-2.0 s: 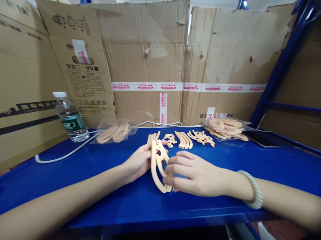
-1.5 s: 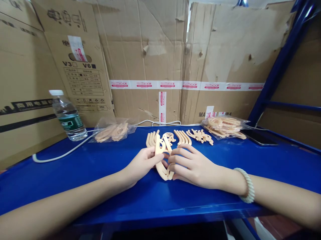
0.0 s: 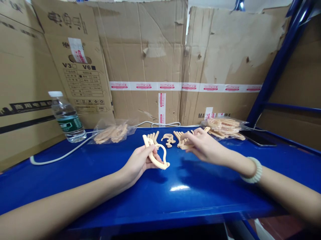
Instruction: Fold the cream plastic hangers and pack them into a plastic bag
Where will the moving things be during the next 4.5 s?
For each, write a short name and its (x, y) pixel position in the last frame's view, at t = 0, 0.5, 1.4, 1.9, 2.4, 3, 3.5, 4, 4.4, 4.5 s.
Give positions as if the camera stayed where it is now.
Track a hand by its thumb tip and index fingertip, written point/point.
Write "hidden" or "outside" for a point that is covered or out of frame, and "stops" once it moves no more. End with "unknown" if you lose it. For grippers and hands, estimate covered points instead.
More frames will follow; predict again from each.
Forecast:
cream plastic hanger arm: (153, 157) (153, 156) (155, 158) (160, 160) (157, 163) (156, 163) (157, 168) (157, 167) (148, 169) (148, 170)
cream plastic hanger arm: (196, 137) (190, 139) (189, 139) (188, 139) (188, 139) (188, 139) (188, 139) (188, 139) (188, 139) hidden
cream plastic hanger arm: hidden hidden hidden hidden (168, 144) (190, 170) (193, 178) (190, 172) (188, 167) (191, 151)
cream plastic hanger hook: (164, 149) (164, 149) (166, 151) (174, 156) (177, 168) (158, 181) (154, 184) (155, 188) (156, 179) (161, 179)
left hand: (157, 144)/(156, 152) (157, 144)/(156, 152) (160, 149)/(162, 151) (167, 153)/(166, 155) (166, 153)/(169, 157) (165, 162)/(168, 157) (163, 166)/(159, 168) (161, 163)/(159, 168) (164, 155)/(163, 165) (165, 155)/(166, 160)
right hand: (188, 147)/(183, 147) (194, 140)/(192, 143) (193, 142)/(189, 145) (179, 171)/(171, 168) (180, 155)/(172, 151) (175, 159)/(175, 162) (173, 165)/(174, 174) (174, 169)/(179, 177) (176, 156)/(179, 165) (186, 139)/(187, 146)

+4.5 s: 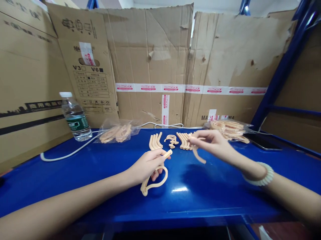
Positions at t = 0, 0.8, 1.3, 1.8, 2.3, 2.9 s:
cream plastic hanger arm: (152, 169) (161, 165) (162, 161) (158, 163) (158, 158) (150, 158)
cream plastic hanger arm: (196, 151) (193, 140) stops
cream plastic hanger hook: (165, 179) (177, 161) (178, 152) (186, 151) (186, 152) (186, 167)
left hand: (169, 155)/(170, 160) (164, 150)/(163, 148) (162, 148)/(158, 142) (175, 168)/(177, 156) (172, 171)/(169, 173) (168, 172)/(165, 178)
right hand: (190, 140)/(191, 147) (197, 141)/(188, 136) (179, 176)/(175, 169) (178, 174)/(179, 171) (178, 179)/(179, 173) (177, 179)/(180, 173)

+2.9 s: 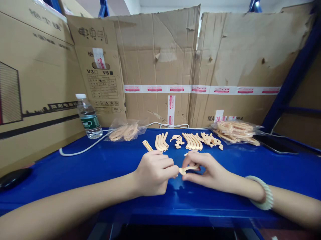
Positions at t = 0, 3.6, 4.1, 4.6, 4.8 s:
cream plastic hanger hook: (191, 167) (177, 138) stops

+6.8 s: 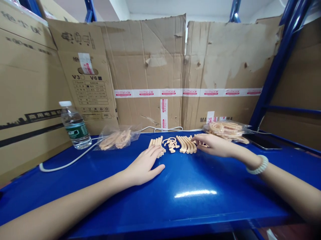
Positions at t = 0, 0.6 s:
right hand: (196, 145)/(192, 144) (210, 155)/(195, 145)

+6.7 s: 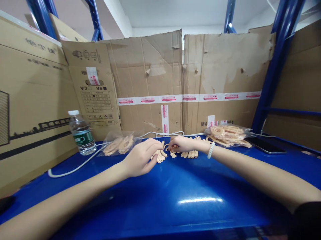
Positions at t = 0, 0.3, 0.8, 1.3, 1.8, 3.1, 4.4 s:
cream plastic hanger arm: hidden hidden (152, 155) (151, 154) (167, 153) (152, 168) (155, 165)
cream plastic hanger hook: (170, 147) (169, 147) (169, 147) (178, 132) (178, 152) (178, 157) (177, 162)
right hand: (173, 151)/(169, 152) (173, 151)/(170, 154) (176, 151)/(172, 153) (181, 135)/(179, 134) (180, 150)/(177, 151) (174, 165)/(175, 166) (168, 176)/(174, 174)

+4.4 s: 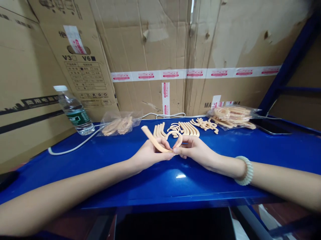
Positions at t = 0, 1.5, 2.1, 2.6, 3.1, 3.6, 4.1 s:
cream plastic hanger arm: (156, 143) (145, 137) (151, 134) (155, 138) stops
cream plastic hanger arm: hidden (189, 116) (187, 116) (188, 130) (190, 131) (189, 134) (190, 132)
cream plastic hanger hook: (179, 140) (171, 132) (169, 127) (170, 136) (169, 139) (170, 140) (170, 135)
left hand: (175, 156)/(169, 151) (169, 147)/(164, 143) (175, 144)/(173, 139) (178, 151)/(173, 146) (179, 154)/(174, 150) (178, 156)/(175, 151) (179, 151)/(175, 147)
right hand: (169, 154)/(176, 152) (196, 109)/(194, 110) (185, 134)/(184, 126) (181, 148)/(179, 140) (181, 150)/(180, 143) (179, 152)/(179, 147) (178, 150)/(178, 144)

